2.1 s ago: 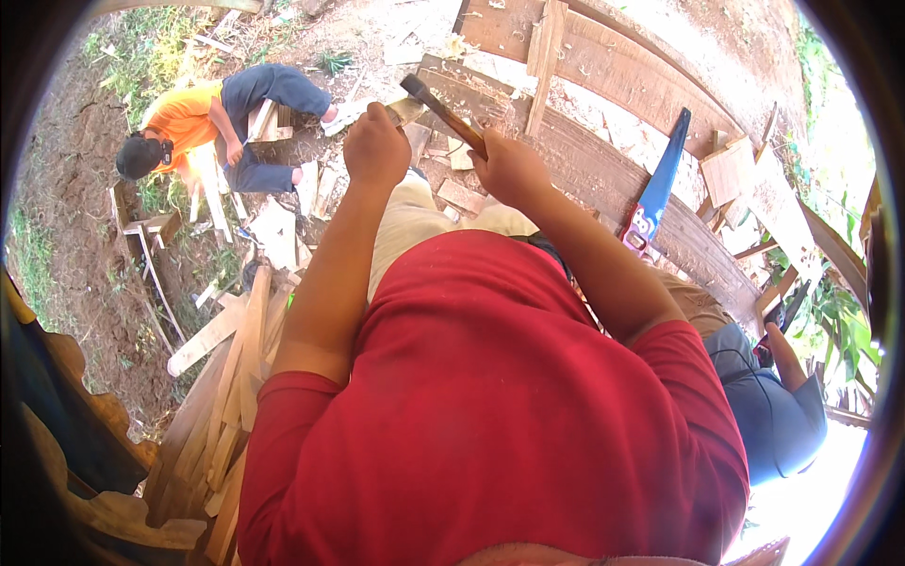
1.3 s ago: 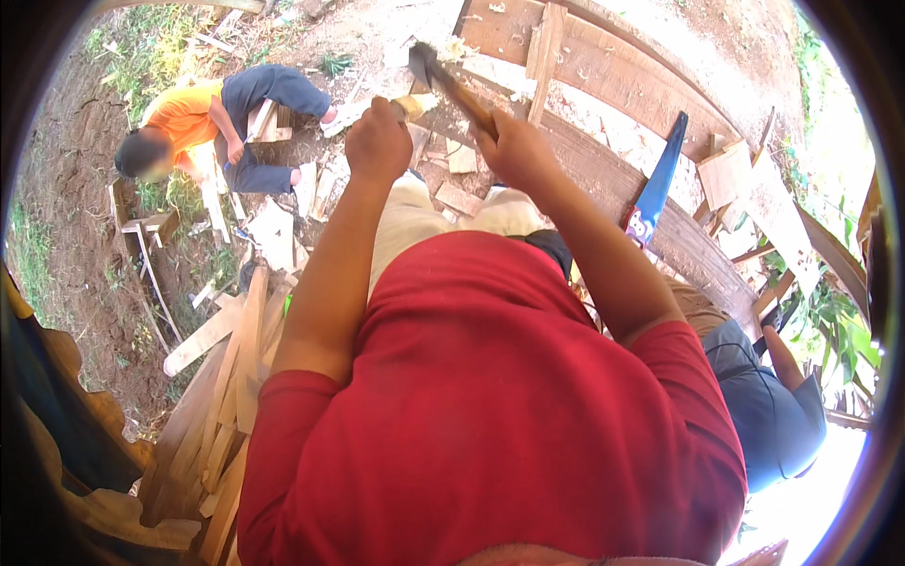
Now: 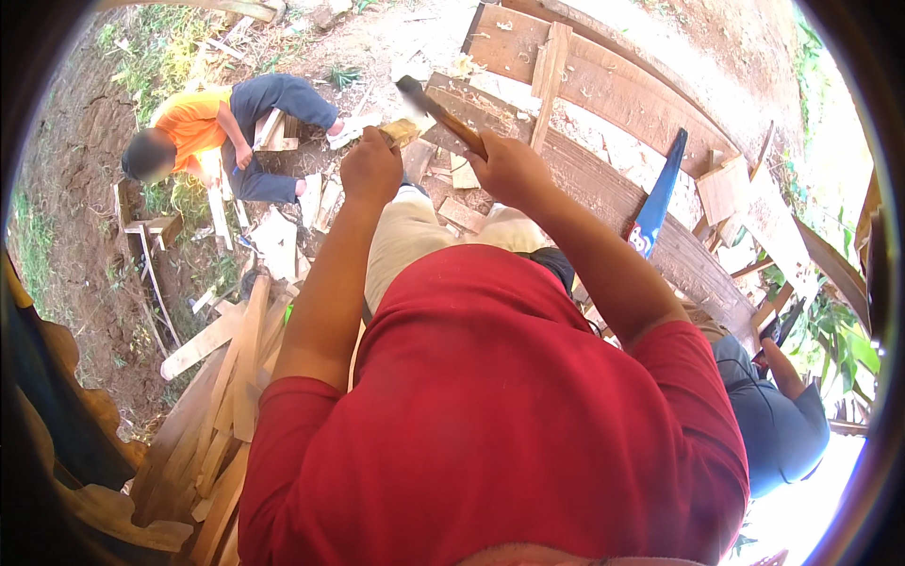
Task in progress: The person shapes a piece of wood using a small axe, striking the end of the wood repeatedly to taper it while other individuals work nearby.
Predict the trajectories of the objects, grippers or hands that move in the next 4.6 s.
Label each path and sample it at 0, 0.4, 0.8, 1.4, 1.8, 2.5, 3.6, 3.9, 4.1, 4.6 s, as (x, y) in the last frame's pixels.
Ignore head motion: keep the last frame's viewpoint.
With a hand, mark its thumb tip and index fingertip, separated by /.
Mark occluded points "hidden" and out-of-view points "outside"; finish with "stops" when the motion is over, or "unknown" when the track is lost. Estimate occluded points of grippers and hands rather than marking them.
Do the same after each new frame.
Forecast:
small axe with wooden handle: (443, 116) (431, 100) (433, 108) (464, 95) (433, 111) (451, 104) (490, 77) (499, 91) (485, 112) (467, 130)
small pale piece of wood: (400, 132) (403, 124) (401, 127) (409, 125) (400, 132) (413, 132) hidden hidden (430, 106) (429, 136)
left hand: (394, 143)/(375, 140) (396, 139)/(375, 135) (395, 141)/(376, 139) (394, 147)/(376, 143) (392, 147)/(377, 144) (393, 144)/(385, 142) (449, 102)/(438, 90) (451, 111)/(440, 98) (441, 134)/(436, 118) (432, 147)/(411, 135)
right hand: (470, 153)/(486, 150) (460, 147)/(477, 143) (466, 157)/(480, 152) (481, 146)/(493, 144) (462, 153)/(476, 149) (478, 149)/(494, 146) (516, 108)/(527, 96) (519, 120)/(529, 107) (506, 143)/(517, 132) (488, 165)/(503, 159)

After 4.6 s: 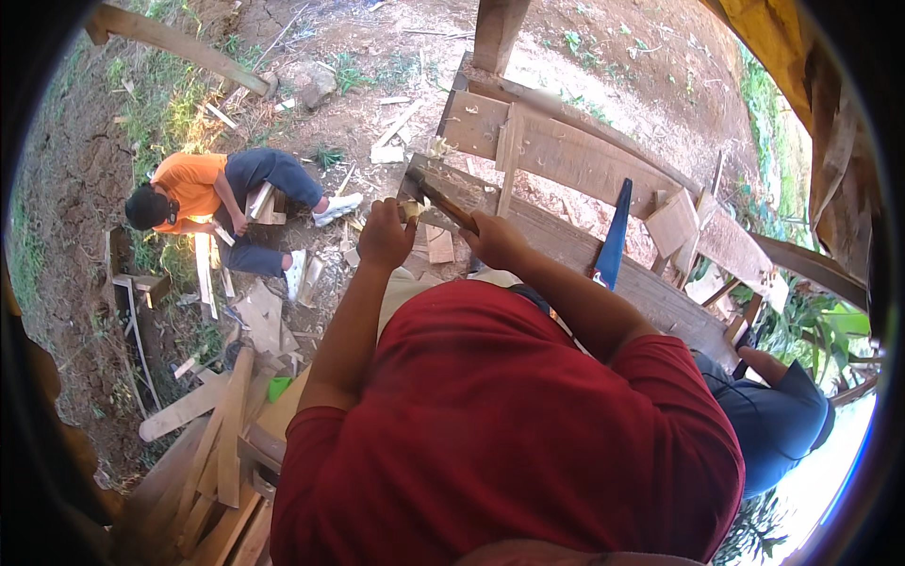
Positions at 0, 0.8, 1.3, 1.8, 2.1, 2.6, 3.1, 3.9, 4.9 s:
left hand: (414, 218)/(396, 208) (410, 215)/(390, 206) (403, 214)/(383, 204) (399, 215)/(378, 204) (400, 213)/(380, 204) (407, 214)/(382, 210) (403, 216)/(382, 212) (400, 217)/(377, 214) (398, 220)/(375, 221)

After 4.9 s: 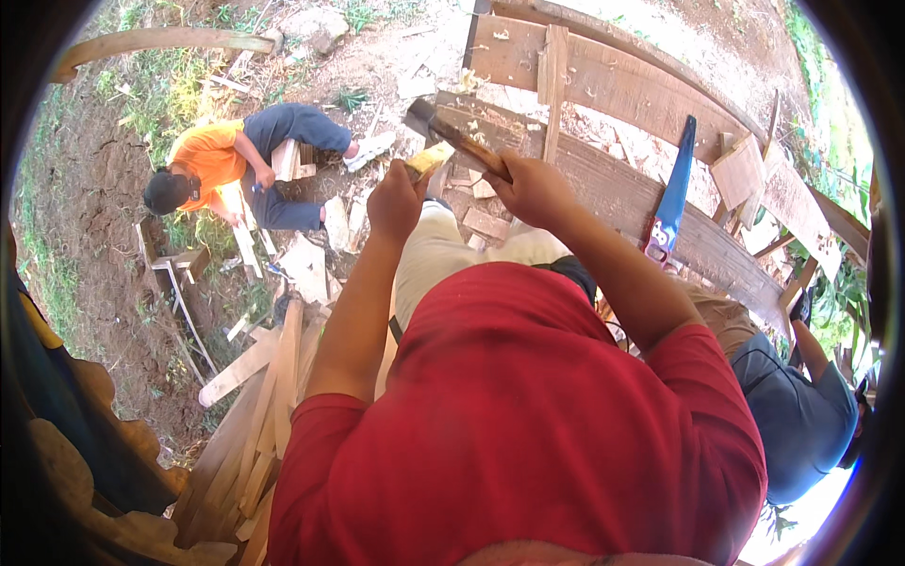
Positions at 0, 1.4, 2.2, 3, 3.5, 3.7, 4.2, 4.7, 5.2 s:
small axe with wooden handle: (462, 143) (474, 157) (483, 148) (459, 144) (482, 103) (470, 146) (467, 146) (446, 138) (467, 158)
right hand: (492, 183)/(505, 176) (497, 185)/(507, 180) (506, 179)/(519, 175) (490, 178)/(503, 172) (509, 153)/(523, 151) (493, 175)/(507, 171) (488, 175)/(501, 168) (482, 175)/(495, 166) (493, 181)/(506, 175)

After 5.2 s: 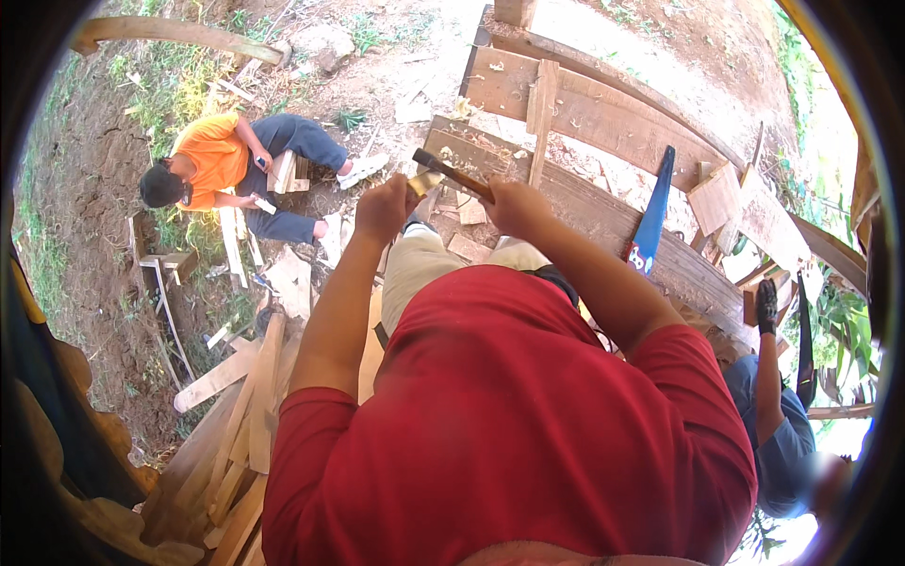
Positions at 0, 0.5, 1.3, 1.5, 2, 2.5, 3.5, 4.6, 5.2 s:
small axe with wooden handle: (455, 175) (461, 147) (459, 167) (470, 155) (443, 173) (453, 177) (437, 169) (482, 154) (524, 174)
small pale piece of wood: (423, 183) (426, 176) (412, 177) (417, 173) (407, 183) (405, 185) (409, 180) (417, 173) (380, 234)
left hand: (420, 191)/(400, 188) (417, 192)/(398, 189) (414, 186)/(390, 183) (413, 187)/(388, 183) (413, 189)/(389, 186) (413, 190)/(388, 189) (414, 187)/(391, 187) (416, 181)/(397, 185) (366, 244)/(373, 246)
right hand: (479, 198)/(491, 193) (490, 177)/(501, 172) (479, 196)/(489, 195) (484, 190)/(495, 188) (469, 202)/(481, 198) (472, 207)/(485, 203) (465, 202)/(480, 197) (499, 182)/(513, 179) (543, 195)/(557, 190)

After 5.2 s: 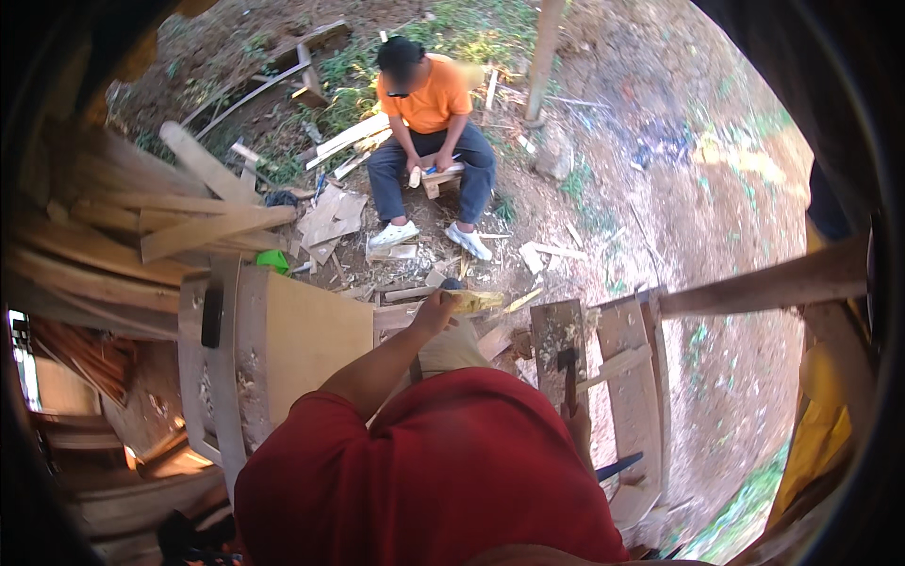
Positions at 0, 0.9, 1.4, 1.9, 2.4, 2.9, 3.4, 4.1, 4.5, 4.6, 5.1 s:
small axe with wooden handle: (570, 382) (582, 379) (584, 380) (592, 369) (604, 370) (579, 333) (587, 346) (581, 354) (577, 383) (579, 398) (580, 414)
small pale piece of wood: (474, 301) (385, 317) (430, 295) (414, 312) (385, 347) (385, 336) (392, 328) (388, 312) (399, 300) (410, 293) (540, 314)
left hand: (464, 295)/(456, 299) (393, 330)/(390, 324) (422, 302)/(422, 295) (405, 315)/(396, 311) (380, 340)/(380, 348) (370, 332)/(370, 337) (378, 323)/(377, 329) (373, 308)/(372, 314) (383, 298)/(379, 304) (399, 295)/(393, 300) (534, 312)/(523, 299)
right hand: (565, 404)/(571, 410) (578, 404)/(583, 413) (579, 402)/(584, 414) (583, 392)/(591, 398) (606, 405)/(618, 396) (580, 365)/(586, 338) (591, 385)/(598, 352) (580, 391)/(593, 359) (584, 414)/(582, 374) (585, 431)/(592, 402) (560, 431)/(565, 431)

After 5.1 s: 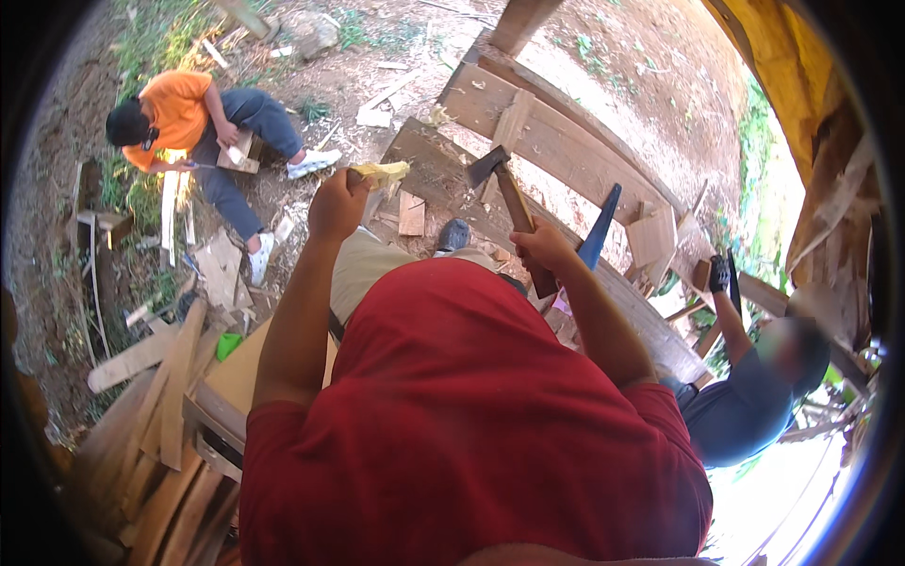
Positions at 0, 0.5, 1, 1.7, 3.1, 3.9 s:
small axe with wooden handle: (515, 208) (434, 163) (434, 159) (429, 177) (437, 175) (432, 189)
left hand: (369, 180)/(352, 180) (387, 172)/(366, 156) (376, 164)/(352, 155) (378, 174)/(353, 168) (385, 181)/(368, 167) (387, 181)/(368, 168)
right hand: (512, 241)/(519, 235) (457, 208)/(469, 202) (452, 205)/(462, 202) (456, 215)/(464, 212) (456, 212)/(465, 211) (450, 231)/(460, 227)

